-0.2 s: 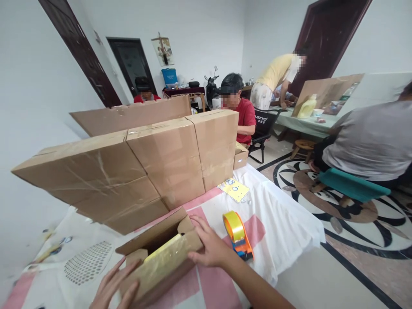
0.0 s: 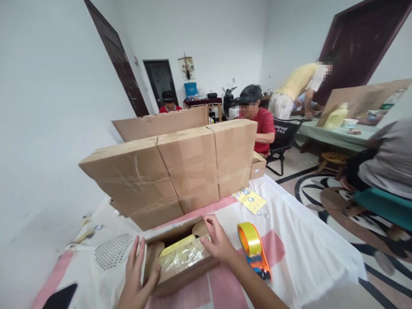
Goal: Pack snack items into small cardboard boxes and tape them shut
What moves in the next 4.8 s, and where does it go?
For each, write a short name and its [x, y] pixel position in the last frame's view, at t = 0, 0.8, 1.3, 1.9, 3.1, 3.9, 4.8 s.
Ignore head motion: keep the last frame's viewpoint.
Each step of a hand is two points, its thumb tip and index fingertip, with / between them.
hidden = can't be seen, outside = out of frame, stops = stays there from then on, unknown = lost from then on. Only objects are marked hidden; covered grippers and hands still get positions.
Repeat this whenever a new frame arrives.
small taped cardboard box: [179, 256] [175, 253] [175, 269] stops
orange and blue tape dispenser with yellow roll: [254, 250] [251, 256] [258, 261] outside [256, 262] outside [245, 249]
small blue-edged label sticker: hidden [206, 235] [223, 260] hidden [222, 264] hidden hidden
left hand: [153, 261]/[143, 238] [177, 269]/[174, 249] [231, 308]/[222, 278] outside/[249, 263] outside outside outside/[223, 302]
right hand: [201, 239]/[202, 223] [245, 247]/[242, 237] [256, 249]/[251, 249] outside/[267, 296] [251, 259]/[251, 250] outside/[328, 300] [240, 303]/[234, 285]

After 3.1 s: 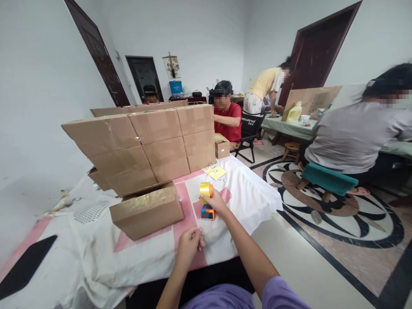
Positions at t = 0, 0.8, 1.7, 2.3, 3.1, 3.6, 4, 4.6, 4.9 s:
orange and blue tape dispenser with yellow roll: [207, 200] [228, 204] [203, 196] stops
strip of clear tape: hidden [167, 234] [175, 218] [152, 195] hidden hidden hidden hidden hidden
left hand: [204, 225]/[202, 237] [169, 227]/[170, 235] [170, 211]/[174, 212] [147, 199]/[151, 191] [156, 209]/[159, 202] [154, 212]/[160, 204] [182, 176]/[183, 175] [202, 169]/[202, 168] [203, 172]/[203, 172]
right hand: [201, 194]/[204, 193] [234, 182]/[223, 185] [182, 205]/[181, 200] [152, 185]/[154, 189] [211, 163]/[210, 164] [214, 170]/[213, 171] [207, 162]/[207, 165] [203, 165]/[204, 171] [205, 172]/[206, 177]

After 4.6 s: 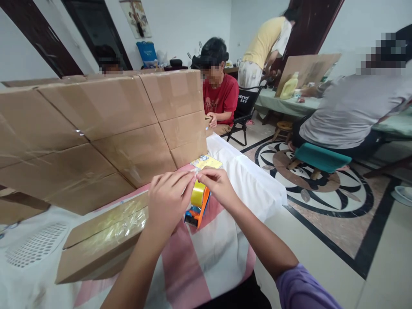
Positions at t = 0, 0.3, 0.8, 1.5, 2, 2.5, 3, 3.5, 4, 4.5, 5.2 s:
small taped cardboard box: [108, 240] [108, 240] [108, 240] [108, 240] [108, 240] [108, 240] [108, 240] [108, 240] [127, 231] [112, 234] [110, 236]
small white label sticker: [196, 173] [199, 180] [200, 185] [217, 178] [222, 184] [221, 184] [209, 201] [191, 228] [172, 213] [163, 218] [147, 224]
small blue-edged label sticker: hidden hidden hidden hidden hidden hidden hidden hidden [165, 209] [147, 211] [147, 210]
left hand: [194, 180]/[194, 178] [196, 184]/[196, 182] [196, 183]/[194, 190] [200, 151]/[204, 157] [212, 165]/[207, 164] [209, 166]/[205, 164] [217, 168]/[209, 178] [201, 223]/[194, 217] [100, 211]/[96, 213] [73, 224]/[80, 228] [73, 225]/[82, 228]
right hand: [195, 176]/[196, 182] [199, 182]/[201, 189] [201, 184]/[202, 189] [218, 179]/[216, 183] [223, 183]/[221, 187] [221, 184]/[220, 188] [218, 193]/[213, 193] [198, 231]/[191, 230] [174, 213]/[172, 215] [163, 218]/[162, 218] [152, 222]/[141, 222]

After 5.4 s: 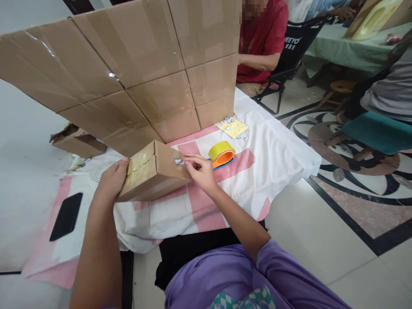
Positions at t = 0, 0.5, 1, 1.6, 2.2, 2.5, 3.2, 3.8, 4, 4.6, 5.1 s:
small taped cardboard box: [153, 173] [151, 171] [155, 171] [165, 174] [166, 175] [166, 175] [164, 174] [159, 173] [158, 173] [160, 172] [160, 177]
small white label sticker: [189, 169] [208, 176] [206, 166] hidden hidden hidden [228, 170] stops
small blue-edged label sticker: [178, 160] [174, 160] [179, 161] [194, 169] [197, 171] [196, 171] [194, 172] [187, 165] [186, 166] [187, 165] [219, 144]
left hand: [126, 159]/[132, 163] [121, 161]/[128, 167] [126, 159]/[131, 163] [145, 157]/[146, 160] [148, 158]/[148, 160] [147, 158]/[148, 160] [144, 158]/[146, 160] [135, 159]/[138, 162] stops
right hand: [187, 162]/[182, 161] [208, 177]/[204, 177] [207, 165]/[207, 172] [223, 158]/[228, 166] [227, 159]/[226, 161] [227, 160]/[223, 158] [195, 175]/[192, 174] [189, 167]/[185, 166] [186, 170]/[183, 167] [187, 169]/[184, 165] [236, 127]/[231, 128]

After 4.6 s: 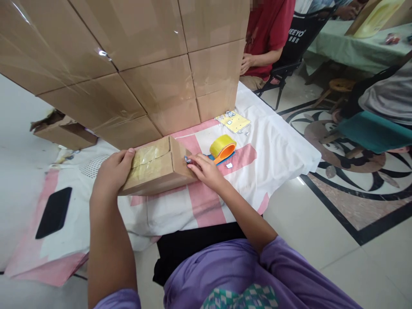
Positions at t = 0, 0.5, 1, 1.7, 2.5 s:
small taped cardboard box: [158, 167] [157, 171] [159, 171] [162, 170] [167, 170]
small white label sticker: [229, 166] [229, 166] [229, 166] [218, 166] [201, 166]
small blue-edged label sticker: [188, 160] [221, 138] [248, 120] hidden hidden
left hand: [132, 151]/[135, 156] [133, 149]/[133, 155] [140, 151]/[141, 155] [142, 150]/[142, 154] [147, 150]/[147, 154]
right hand: [188, 164]/[184, 159] [240, 121]/[234, 122] [248, 126]/[244, 129] [220, 164]/[218, 168] [197, 168]/[197, 165]

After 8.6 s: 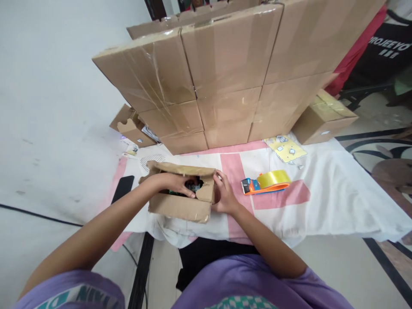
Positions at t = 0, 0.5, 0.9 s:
left hand: [193, 194]/[197, 185] [190, 181]/[192, 176] [186, 191]/[196, 184]

